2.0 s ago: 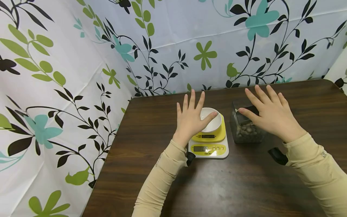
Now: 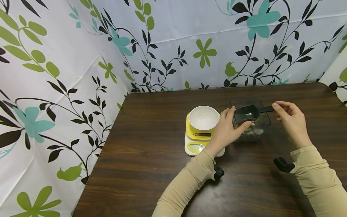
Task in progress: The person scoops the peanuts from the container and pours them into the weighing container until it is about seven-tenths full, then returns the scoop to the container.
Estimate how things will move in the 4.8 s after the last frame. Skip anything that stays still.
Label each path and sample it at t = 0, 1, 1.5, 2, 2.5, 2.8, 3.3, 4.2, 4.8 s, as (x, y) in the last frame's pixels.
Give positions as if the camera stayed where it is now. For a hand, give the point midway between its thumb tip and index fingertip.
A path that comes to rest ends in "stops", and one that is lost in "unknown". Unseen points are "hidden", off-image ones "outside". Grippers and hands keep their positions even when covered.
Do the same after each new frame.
black plastic scoop: (255, 112) (264, 102) (259, 107) (259, 109) (258, 113) (256, 114) (256, 113) (259, 112) (261, 111)
right hand: (271, 105) (280, 94) (267, 99) (266, 101) (265, 105) (264, 109) (263, 107) (273, 106) (276, 106)

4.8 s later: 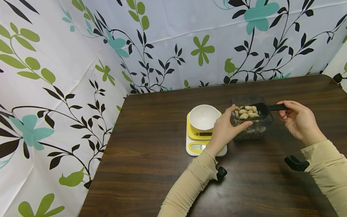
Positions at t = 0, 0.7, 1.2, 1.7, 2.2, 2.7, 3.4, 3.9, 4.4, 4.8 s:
black plastic scoop: (262, 109) (262, 100) (244, 94) (226, 97) (224, 101) (223, 105) (222, 108) (222, 108) (223, 104) (236, 94)
scoopful of peanuts: (248, 112) (246, 102) (228, 98) (213, 102) (213, 107) (211, 112) (202, 123) stops
left hand: (239, 113) (235, 108) (214, 104) (198, 111) (198, 117) (198, 119) (198, 119) (198, 118) (198, 115) (208, 108)
right hand: (278, 102) (279, 93) (257, 88) (238, 89) (234, 93) (231, 96) (230, 97) (230, 97) (232, 93) (250, 82)

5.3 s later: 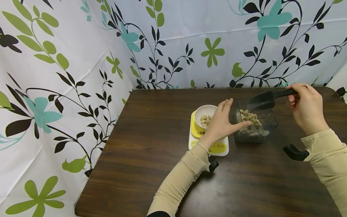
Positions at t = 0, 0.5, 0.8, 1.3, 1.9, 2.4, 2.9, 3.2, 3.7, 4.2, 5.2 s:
black plastic scoop: (268, 98) (265, 105) (265, 105) (264, 109) (264, 110) (262, 111) (261, 113) (261, 113) (261, 115) stops
left hand: (237, 109) (244, 113) stops
right hand: (286, 85) (276, 94) (273, 95) (265, 100) (273, 101) (268, 104) (268, 105) (270, 105) (269, 108) (268, 106) (271, 108)

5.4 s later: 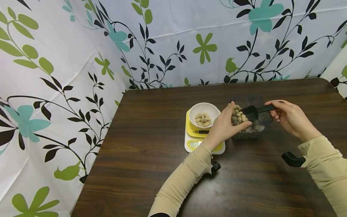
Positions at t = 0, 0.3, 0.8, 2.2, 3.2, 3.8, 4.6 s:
black plastic scoop: (255, 112) (256, 112) (257, 110) (260, 111) (262, 104) (245, 95) (229, 102)
scoopful of peanuts: hidden hidden (243, 116) (244, 114) (246, 106) (229, 98) (217, 106)
right hand: (265, 103) (265, 103) (268, 103) (274, 106) (277, 98) (259, 88) (240, 93)

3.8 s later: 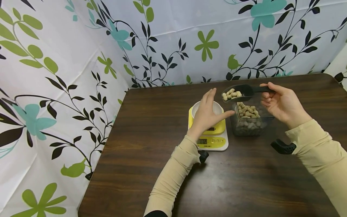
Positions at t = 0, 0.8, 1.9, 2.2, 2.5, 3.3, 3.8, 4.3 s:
black plastic scoop: (247, 91) (231, 98) (228, 102) (227, 101) (232, 97) (266, 97) (263, 102) (261, 104)
scoopful of peanuts: (232, 95) (219, 103) (207, 115) hidden hidden hidden hidden hidden
left hand: (221, 100) (204, 110) (204, 111) (204, 110) (207, 104) (241, 103) (240, 106) unknown
right hand: (262, 84) (243, 89) (237, 91) (237, 90) (244, 85) (276, 83) (266, 89) (267, 92)

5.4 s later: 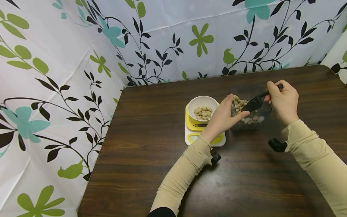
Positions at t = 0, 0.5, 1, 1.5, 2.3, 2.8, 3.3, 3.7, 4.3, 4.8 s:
black plastic scoop: (258, 101) (254, 102) (251, 101) (251, 102) (256, 102) (258, 102) (262, 98) (255, 90) (232, 91) (226, 95)
scoopful of peanuts: hidden hidden hidden hidden (239, 108) (242, 106) (244, 101) (237, 93) (217, 97) (214, 103)
right hand: (265, 87) (254, 93) (256, 88) (260, 91) (270, 90) (275, 92) (280, 89) (272, 80) (246, 80) (236, 82)

